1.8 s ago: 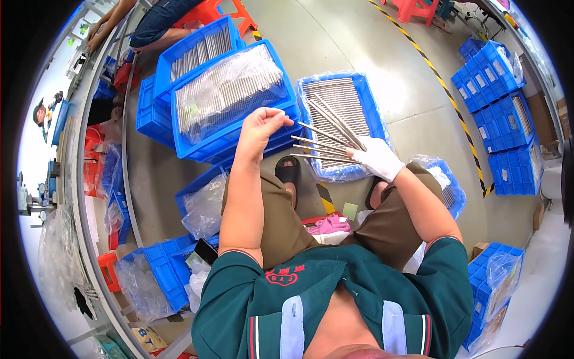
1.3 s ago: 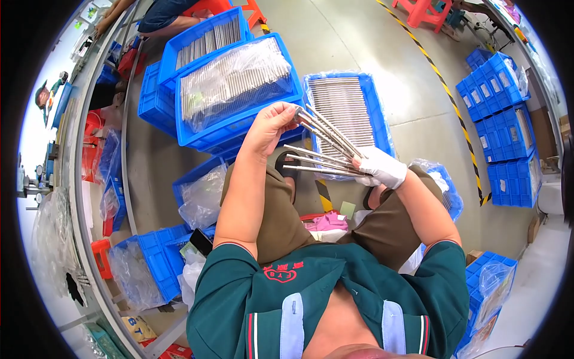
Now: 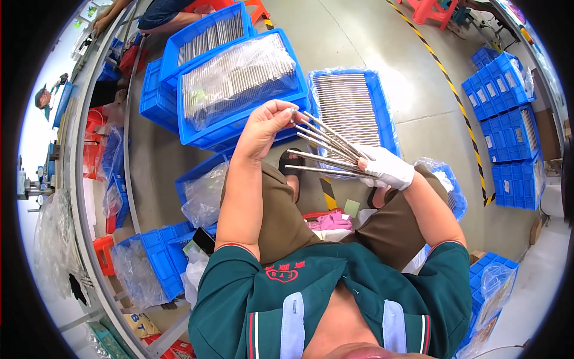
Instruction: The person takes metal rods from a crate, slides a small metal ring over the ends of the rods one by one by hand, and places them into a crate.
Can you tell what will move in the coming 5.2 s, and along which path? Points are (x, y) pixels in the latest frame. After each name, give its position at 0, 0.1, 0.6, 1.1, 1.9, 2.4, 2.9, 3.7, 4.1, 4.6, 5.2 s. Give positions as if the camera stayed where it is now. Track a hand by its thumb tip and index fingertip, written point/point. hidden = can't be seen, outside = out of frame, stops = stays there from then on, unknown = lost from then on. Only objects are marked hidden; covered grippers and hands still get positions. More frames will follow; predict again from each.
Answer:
small metal ring: (293, 114) (298, 115) (297, 117) (298, 119) (299, 122) (308, 127) (309, 103) (316, 90) (313, 97) (311, 100) (305, 104)
bunch of metal rods: (330, 150) (330, 150) (330, 150) (330, 153) (331, 157) (331, 162) (335, 146) (362, 153) (344, 159) (343, 156) (342, 155)
left hand: (290, 111)/(295, 107) (294, 112)/(300, 110) (294, 116)/(302, 113) (295, 120)/(301, 115) (296, 121)/(302, 118) (305, 126)/(309, 121) (298, 97)/(315, 99) (308, 85)/(321, 85) (305, 91)/(318, 93) (303, 94)/(317, 96) (296, 96)/(310, 99)
right hand: (358, 161)/(344, 151) (356, 161)/(344, 153) (357, 162)/(342, 152) (357, 165)/(343, 154) (357, 169)/(343, 157) (357, 170)/(345, 157) (357, 166)/(361, 153) (380, 163)/(386, 155) (357, 166)/(363, 156) (355, 157)/(358, 150) (354, 152)/(353, 151)

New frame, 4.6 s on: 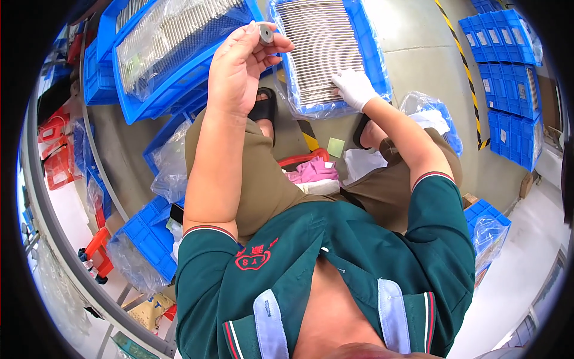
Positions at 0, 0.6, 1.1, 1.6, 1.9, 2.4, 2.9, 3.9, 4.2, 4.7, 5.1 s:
small metal ring: (265, 34) (258, 40) (256, 43) (254, 45) (254, 45) (272, 41) (308, 43) (263, 56) stops
left hand: (252, 28)/(273, 27) (242, 34)/(265, 33) (241, 36)/(263, 35) (240, 37)/(262, 39) (240, 37)/(261, 39) (263, 31)/(283, 34) (300, 34)/(311, 40) (260, 44)/(266, 53) stops
right hand: (336, 92)/(338, 83) (334, 86)/(332, 85) (332, 82)/(330, 81) (330, 78)/(331, 79) (322, 84)/(322, 83) (361, 63)/(363, 71) (456, 127)/(460, 119) (394, 172)/(393, 171) (384, 175)/(384, 174) (382, 174)/(383, 175) (380, 175)/(378, 174)

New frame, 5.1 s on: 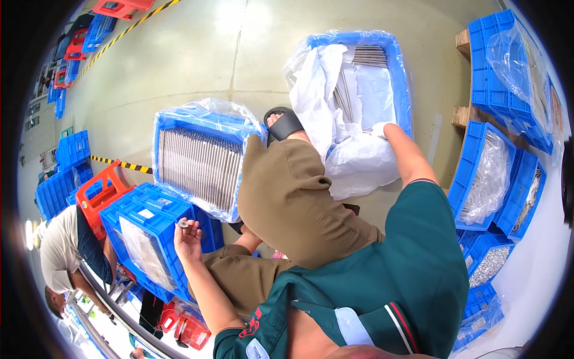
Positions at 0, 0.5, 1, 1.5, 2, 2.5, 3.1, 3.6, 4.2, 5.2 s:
small metal ring: (184, 224) (181, 219) (177, 222) (173, 219) (153, 232) (160, 245) (167, 249) hidden hidden hidden
bunch of metal rods: (367, 132) (364, 127) (394, 100) (313, 92) (149, 187) (164, 211) (167, 215) (165, 216) (173, 225) (178, 230)
left hand: (175, 224)/(184, 218) (173, 220)/(182, 214) (168, 225)/(176, 215) (165, 223)/(173, 213) (149, 237)/(152, 229) (154, 249)/(158, 241) (161, 252)/(164, 241) (165, 251)/(169, 243) (160, 256)/(166, 250) (164, 252)/(168, 245)
right hand: (371, 139)/(373, 136) (369, 132)/(371, 131) (404, 119)/(414, 118) (341, 114)/(346, 127) (174, 192)/(178, 187) (183, 212)/(186, 205) (184, 215)/(186, 206) (181, 216)/(181, 204) (185, 223)/(185, 209) (188, 227)/(192, 213)

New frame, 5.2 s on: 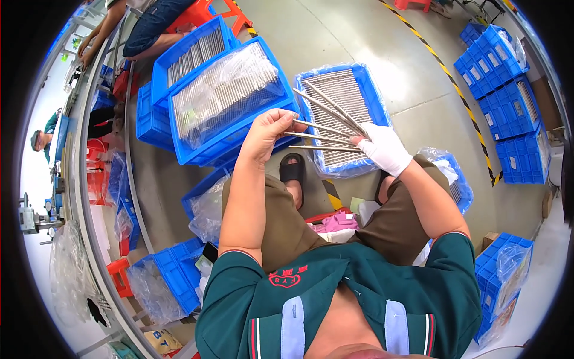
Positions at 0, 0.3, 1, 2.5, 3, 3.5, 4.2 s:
small metal ring: hidden hidden (292, 120) (298, 123) (292, 110) (290, 105) (287, 97)
bunch of metal rods: (330, 127) (329, 127) (327, 144) (326, 159) (335, 126) (356, 122) (340, 136)
left hand: (292, 115)/(297, 118) (291, 117)/(294, 117) (292, 120)/(297, 117) (296, 124)/(301, 118) (276, 105)/(292, 105) (325, 87)/(330, 87) (279, 92)/(291, 92)
right hand: (353, 139)/(360, 138) (352, 139)/(357, 141) (354, 151)/(355, 160) (348, 166)/(355, 174) (355, 146)/(359, 138) (369, 141)/(375, 132) (357, 143)/(359, 131)

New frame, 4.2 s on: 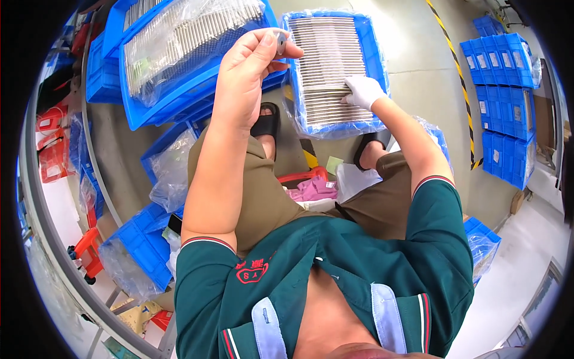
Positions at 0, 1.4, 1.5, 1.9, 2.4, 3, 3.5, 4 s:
small metal ring: (281, 43) (299, 53) (295, 55) (247, 50) (241, 55) (252, 59) (284, 62) (301, 46)
bunch of metal rods: hidden (435, 171) (435, 171) (435, 171) (427, 166) (416, 168) (439, 181) (480, 147)
left hand: (270, 35)/(287, 36) (291, 45)/(304, 49) (287, 46)/(300, 50) (241, 42)/(254, 46) (235, 45)/(245, 52) (248, 48)/(257, 55) (279, 52)/(291, 58) (289, 37)/(307, 41)
right hand: (345, 100)/(349, 87) (450, 186)/(454, 183) (441, 200)/(444, 197) (418, 178)/(419, 176) (420, 171)/(421, 169) (405, 173)/(404, 173) (422, 184)/(415, 189) (458, 158)/(446, 157)

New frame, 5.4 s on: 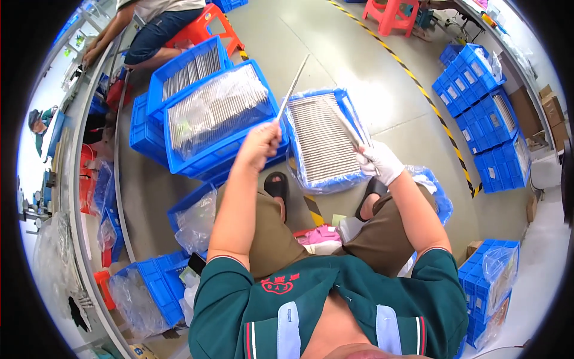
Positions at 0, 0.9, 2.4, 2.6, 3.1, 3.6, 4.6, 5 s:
bunch of metal rods: (350, 126) (356, 105) (323, 141) (323, 141) (319, 145) (318, 146) (317, 150) (314, 152)
left hand: (274, 120)/(274, 134) (340, 146)/(334, 159) (273, 117)/(282, 123) (275, 121)/(282, 126) (272, 127)/(275, 129) (285, 134)/(287, 128) (270, 122)/(274, 123) (281, 128)/(285, 132)
right hand: (359, 149)/(356, 151) (344, 125)/(341, 123) (344, 160)/(346, 164) (343, 162)/(346, 165) (338, 162)/(342, 168) (337, 164)/(343, 170) stops

